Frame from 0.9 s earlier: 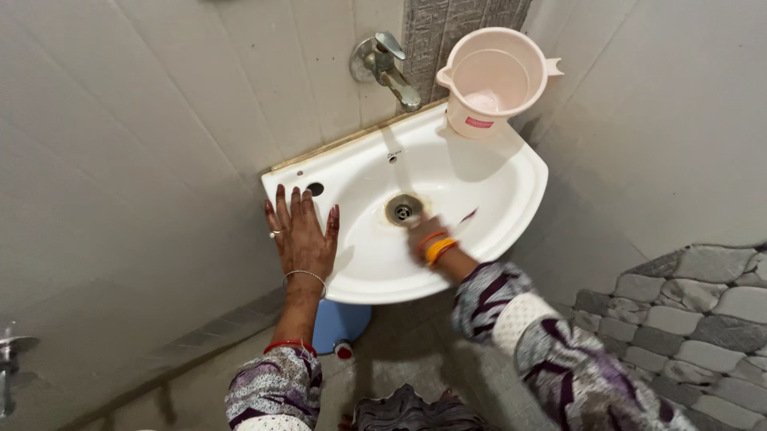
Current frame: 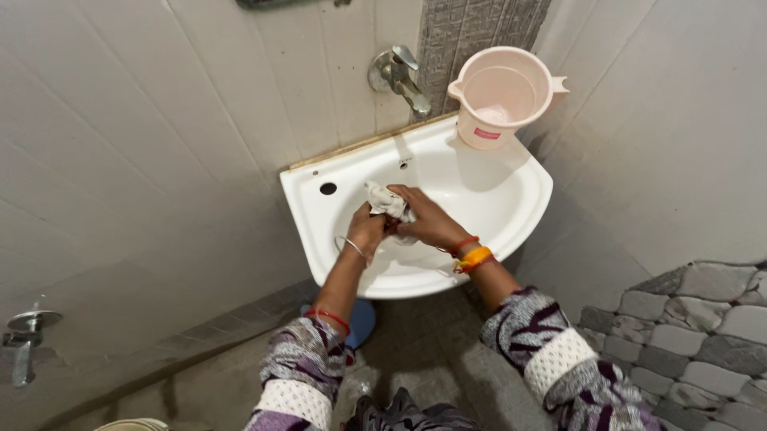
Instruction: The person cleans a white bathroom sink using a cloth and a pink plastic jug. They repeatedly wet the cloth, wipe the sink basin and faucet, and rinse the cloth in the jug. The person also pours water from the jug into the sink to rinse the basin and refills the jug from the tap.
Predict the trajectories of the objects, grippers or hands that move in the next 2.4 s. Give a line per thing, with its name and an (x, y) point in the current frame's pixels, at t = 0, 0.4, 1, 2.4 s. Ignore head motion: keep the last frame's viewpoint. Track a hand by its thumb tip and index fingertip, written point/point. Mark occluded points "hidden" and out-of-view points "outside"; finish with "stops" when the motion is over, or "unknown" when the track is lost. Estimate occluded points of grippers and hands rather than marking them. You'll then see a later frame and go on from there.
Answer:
small white cloth: (387, 202) (462, 217) (453, 260) (324, 243)
left hand: (387, 212)/(390, 205) (360, 236)/(353, 209) (336, 221)/(319, 202) (301, 226)/(293, 214)
right hand: (398, 226)/(391, 190) (442, 243)/(448, 223) (467, 266)/(443, 253) (331, 256)/(337, 235)

